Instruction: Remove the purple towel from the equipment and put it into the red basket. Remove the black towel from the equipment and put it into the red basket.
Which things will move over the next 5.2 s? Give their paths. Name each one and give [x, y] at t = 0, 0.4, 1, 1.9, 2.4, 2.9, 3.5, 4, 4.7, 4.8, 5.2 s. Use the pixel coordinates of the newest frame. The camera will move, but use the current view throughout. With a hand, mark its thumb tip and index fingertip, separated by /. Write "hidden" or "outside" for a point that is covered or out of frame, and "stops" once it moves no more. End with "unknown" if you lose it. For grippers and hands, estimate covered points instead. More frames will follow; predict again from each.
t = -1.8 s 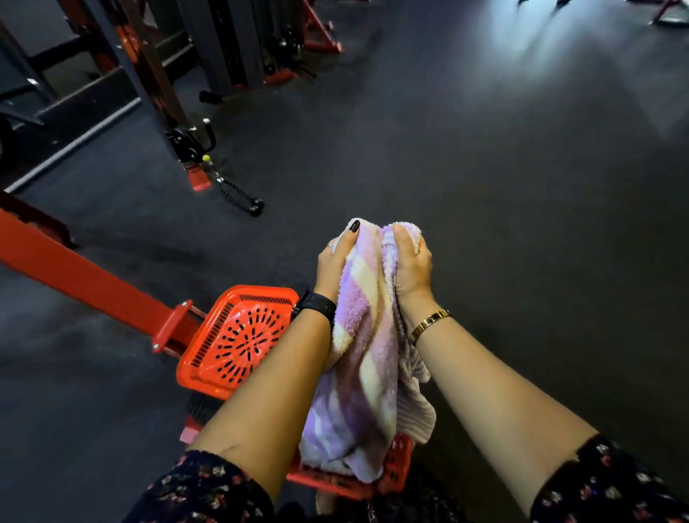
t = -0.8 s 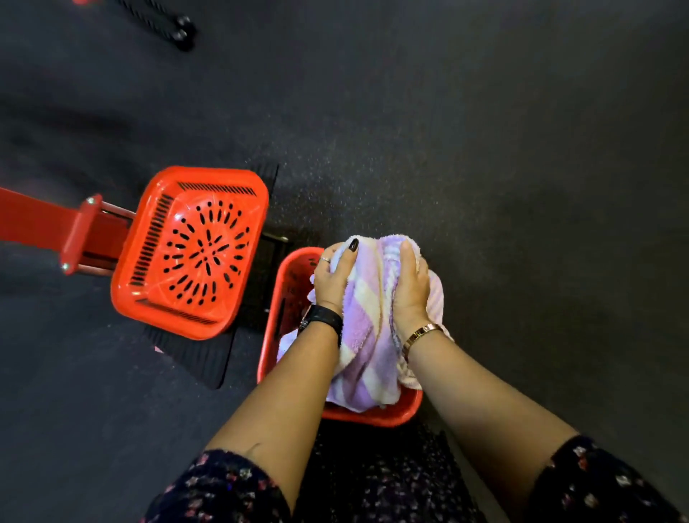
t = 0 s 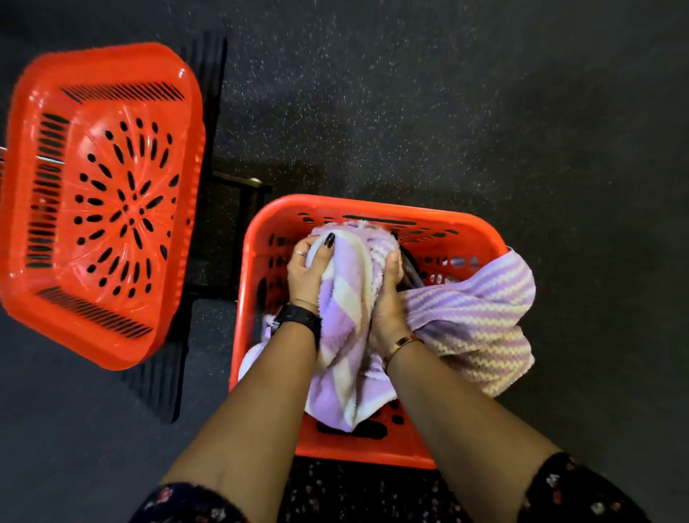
purple striped towels: [361, 318] [369, 317] [388, 326] [388, 313] [373, 310] [370, 313] [368, 346] [368, 346] hidden hidden hidden
left hand: [324, 249]/[324, 246] [352, 243]/[347, 251] [375, 266]/[350, 247] [318, 265]/[302, 255] [348, 276]/[324, 277] [337, 271]/[330, 270] [321, 247]/[271, 168] unknown
right hand: [383, 254]/[358, 263] [394, 256]/[403, 255] [422, 328]/[460, 279] [327, 285]/[316, 264] [360, 280]/[403, 256] [359, 288]/[367, 274] [589, 356]/[656, 233] unknown

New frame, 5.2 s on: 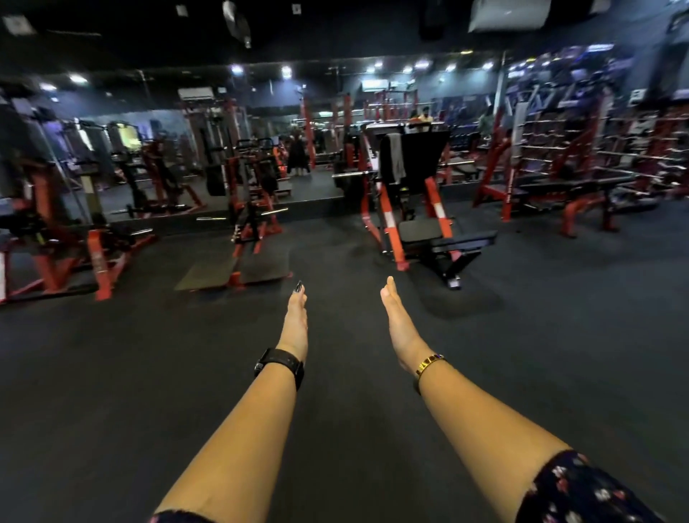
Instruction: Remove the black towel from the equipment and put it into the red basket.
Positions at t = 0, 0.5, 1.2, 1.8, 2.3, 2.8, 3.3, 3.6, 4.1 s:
left hand: [299, 288]/[302, 288] [359, 261]/[357, 265] [361, 203]/[361, 208] [374, 181]/[373, 186] [367, 175]/[366, 181] [365, 165]/[364, 168] [366, 157]/[366, 161] [365, 157]/[364, 160] [362, 153]/[363, 154]
right hand: [384, 289]/[391, 276] [438, 256]/[438, 250] [403, 205]/[404, 205] [403, 178]/[401, 185] [389, 175]/[388, 179] [383, 162]/[385, 163] [386, 153]/[387, 156] [382, 154]/[383, 155] [377, 150]/[380, 151]

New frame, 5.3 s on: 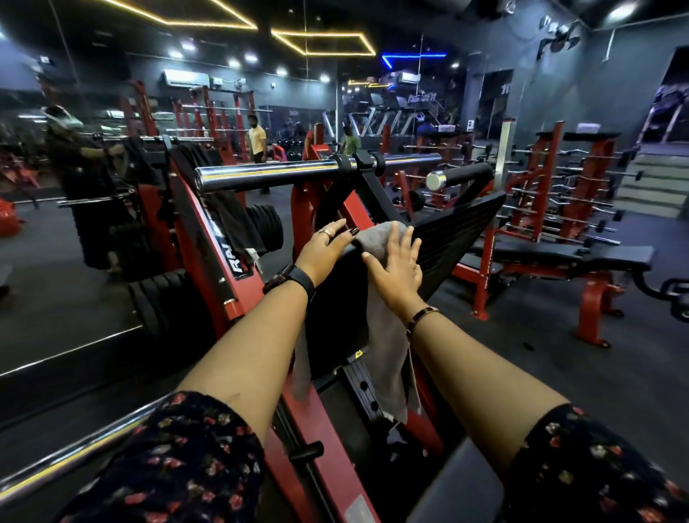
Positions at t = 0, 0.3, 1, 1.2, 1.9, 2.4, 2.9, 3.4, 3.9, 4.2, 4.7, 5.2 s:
gray towel: [388, 324] [388, 321] [374, 318] [356, 309] [260, 370] [243, 518] outside outside outside outside outside [118, 301]
left hand: [350, 228]/[345, 226] [315, 250]/[344, 236] [334, 223]/[352, 232] [318, 215]/[340, 223] [220, 231]/[251, 232] [209, 363]/[228, 368] [155, 426]/[174, 397] outside outside outside outside [76, 205]/[114, 212]
right hand: [365, 252]/[395, 221] [366, 244]/[399, 220] [365, 228]/[376, 210] [352, 222]/[363, 201] [252, 255]/[259, 229] [211, 405]/[216, 367] [137, 473]/[176, 400] outside outside outside outside [79, 207]/[93, 202]

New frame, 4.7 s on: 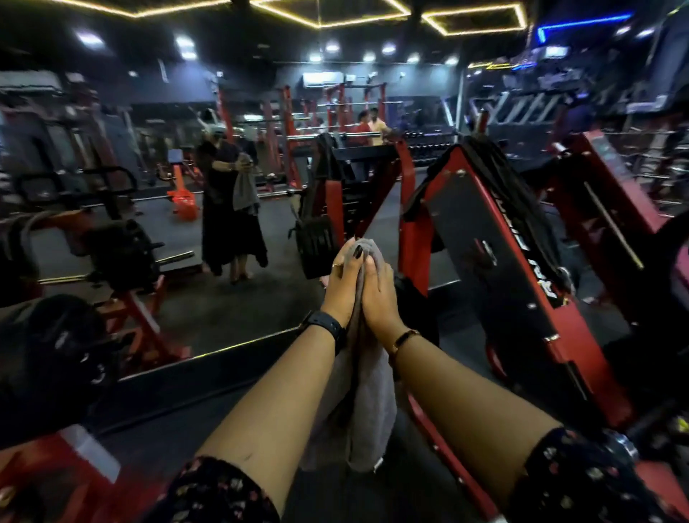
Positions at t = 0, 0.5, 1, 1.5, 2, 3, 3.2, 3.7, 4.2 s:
gray towel: [358, 372] [420, 303] [447, 268] [452, 239] [450, 231] [467, 207] [470, 208] [570, 308] outside
black towel: [508, 199] [508, 199] [508, 199] [508, 199] [486, 159] [435, 299] [432, 312] [452, 407] outside
left hand: [360, 253]/[362, 241] [449, 210]/[446, 217] [468, 191]/[478, 192] [456, 169]/[453, 170] [455, 167]/[454, 167] [473, 205]/[480, 209] [470, 201]/[507, 221] [540, 288]/[637, 328] unknown
right hand: [366, 255]/[357, 242] [439, 212]/[440, 205] [464, 192]/[465, 188] [491, 178]/[518, 165] [501, 180]/[518, 176] [456, 212]/[479, 208] [454, 210]/[490, 195] [527, 313]/[625, 337] unknown

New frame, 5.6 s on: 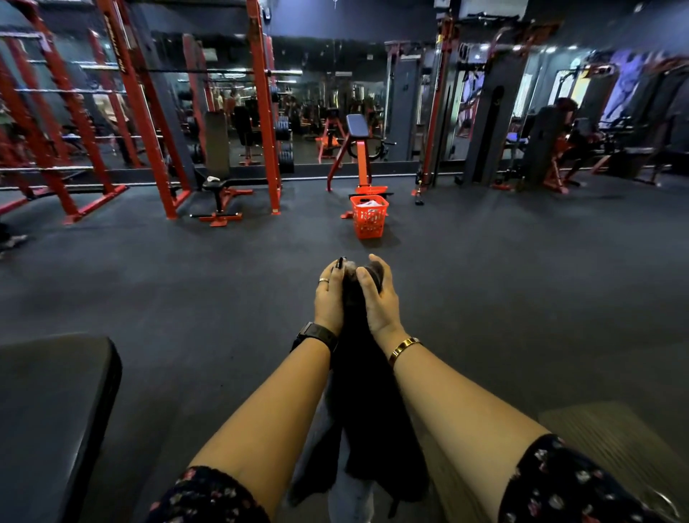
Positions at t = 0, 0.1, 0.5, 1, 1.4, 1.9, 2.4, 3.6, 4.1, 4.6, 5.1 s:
gray towel: [336, 453] [330, 435] [306, 349] [313, 263] [307, 224] [317, 193] [329, 172] [329, 149] [335, 142] [341, 132] [353, 132]
black towel: [371, 394] [357, 373] [329, 303] [330, 231] [327, 205] [328, 180] [341, 161] [336, 140] [341, 135] [347, 132] [359, 136]
left hand: [344, 264]/[348, 265] [336, 250]/[340, 251] [317, 218]/[323, 221] [323, 179]/[327, 185] [319, 164]/[323, 169] [325, 148]/[328, 154] [336, 134]/[338, 141] [334, 123]/[336, 127] [343, 120]/[346, 124] [358, 121]/[361, 125] [374, 125]/[378, 130]
right hand: [354, 271]/[364, 258] [344, 255]/[354, 245] [324, 222]/[334, 217] [326, 182]/[334, 180] [324, 168]/[329, 167] [328, 149]/[334, 150] [338, 139]/[342, 139] [335, 123]/[338, 125] [344, 121]/[348, 123] [358, 122]/[363, 124] [374, 126]/[379, 128]

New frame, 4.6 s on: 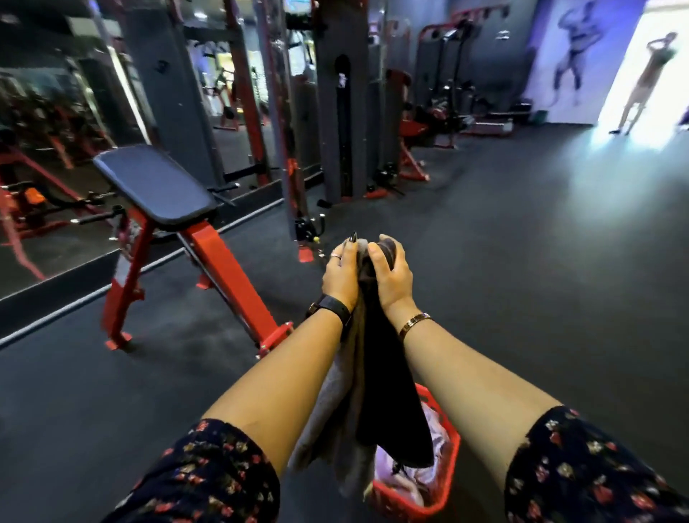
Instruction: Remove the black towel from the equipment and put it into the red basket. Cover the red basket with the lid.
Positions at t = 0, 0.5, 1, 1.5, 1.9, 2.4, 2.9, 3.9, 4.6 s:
gray towel: [339, 388] [389, 336] [393, 311] [396, 324] [400, 361] [394, 411] [393, 441] [374, 380] [374, 380]
black towel: [390, 367] [431, 331] [430, 312] [423, 326] [416, 364] [408, 409] [410, 435] [413, 403] [413, 403]
left hand: [354, 238]/[358, 245] [417, 227]/[422, 237] [424, 232]/[430, 242] [426, 266]/[430, 272] [421, 310]/[423, 316] [411, 365]/[407, 369] [406, 395]/[405, 416] [356, 318]/[360, 323] [296, 307]/[298, 315]
right hand: [367, 245]/[378, 238] [429, 234]/[440, 232] [436, 238]/[448, 237] [438, 268]/[448, 273] [436, 316]/[439, 325] [419, 371]/[424, 380] [412, 393]/[419, 408] [384, 324]/[396, 332] [326, 306]/[344, 319]

